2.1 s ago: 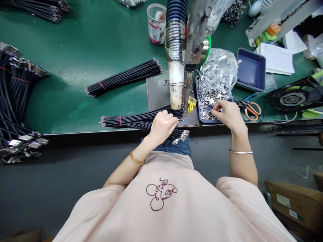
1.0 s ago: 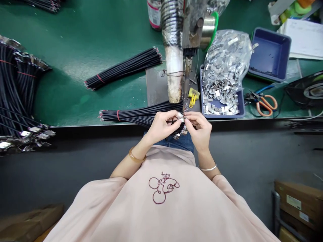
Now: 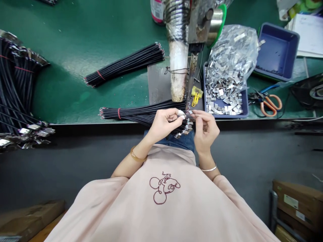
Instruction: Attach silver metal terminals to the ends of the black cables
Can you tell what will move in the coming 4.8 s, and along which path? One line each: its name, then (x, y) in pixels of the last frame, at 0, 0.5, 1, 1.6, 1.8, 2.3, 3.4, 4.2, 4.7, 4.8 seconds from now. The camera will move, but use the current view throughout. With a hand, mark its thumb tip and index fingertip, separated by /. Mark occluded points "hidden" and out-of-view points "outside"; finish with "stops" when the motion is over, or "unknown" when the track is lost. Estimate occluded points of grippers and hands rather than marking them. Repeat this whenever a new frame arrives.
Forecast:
right hand: (197, 119)/(192, 117) (193, 121)/(192, 122) (189, 124)/(189, 125) (190, 116)/(188, 116) (190, 117)/(189, 119) (189, 118)/(189, 119) (190, 117)/(191, 118) (204, 115)/(203, 114) (190, 116)/(189, 117) (190, 115)/(189, 117)

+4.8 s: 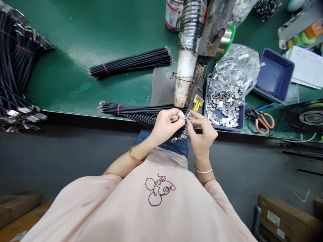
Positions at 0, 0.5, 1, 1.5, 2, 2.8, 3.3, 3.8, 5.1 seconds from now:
silver metal terminal: (187, 116) (186, 119) (186, 118) (185, 123) hidden hidden hidden hidden hidden
silver metal terminal: hidden hidden hidden hidden hidden (221, 113) (200, 127) (184, 125) (184, 126)
left hand: (183, 120)/(180, 123) (181, 122)/(178, 127) (182, 121)/(179, 125) (180, 123)/(179, 126) (174, 110)/(174, 112) (180, 125)/(182, 126) (181, 123)/(182, 126) (183, 126)/(183, 127) (182, 127)/(183, 128)
right hand: (189, 122)/(188, 123) (188, 127)/(188, 131) (188, 126)/(188, 130) (196, 127)/(197, 129) (176, 135)/(176, 138) (223, 112)/(225, 115) (207, 121)/(208, 126) (186, 126)/(184, 127) (185, 128)/(184, 128)

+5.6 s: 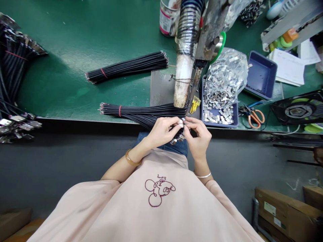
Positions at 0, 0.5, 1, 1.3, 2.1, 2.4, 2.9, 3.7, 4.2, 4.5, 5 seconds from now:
right hand: (186, 126)/(184, 127) (191, 130)/(189, 129) (188, 129)/(187, 130) (188, 129)/(188, 130) (189, 125)/(188, 127) (189, 123)/(187, 125) (189, 122)/(187, 123) (189, 122)/(191, 125) (193, 125)/(193, 124) (185, 126)/(185, 127) (186, 125)/(186, 127)

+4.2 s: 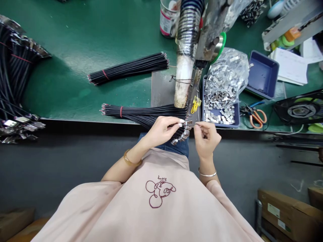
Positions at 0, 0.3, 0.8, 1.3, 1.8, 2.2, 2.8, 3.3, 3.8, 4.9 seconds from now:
silver metal terminal: hidden hidden hidden hidden hidden hidden (221, 112) (220, 116) (186, 123) (188, 120)
left hand: (181, 125)/(186, 124) (182, 126)/(185, 127) (183, 126)/(183, 130) (184, 121)/(182, 125) (186, 119)/(183, 122) (184, 123)/(183, 126) (175, 117)/(174, 121) (179, 119)/(179, 121) (184, 124)/(183, 128) (184, 126)/(184, 129)
right hand: (193, 126)/(194, 124) (186, 126)/(186, 127) (187, 126)/(186, 127) (191, 125)/(191, 126) (190, 123)/(189, 125) (194, 125)/(193, 126) (223, 112)/(225, 115) (220, 115)/(222, 118) (188, 124)/(186, 125) (192, 125)/(190, 123)

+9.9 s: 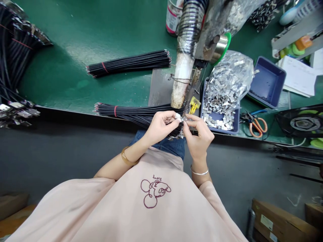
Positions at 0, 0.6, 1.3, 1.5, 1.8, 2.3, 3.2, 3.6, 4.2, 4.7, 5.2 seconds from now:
right hand: (187, 123)/(184, 126) (204, 131)/(208, 125) (186, 124)/(185, 126) (186, 126)/(186, 128) (186, 125)/(185, 128) (185, 124)/(184, 127) stops

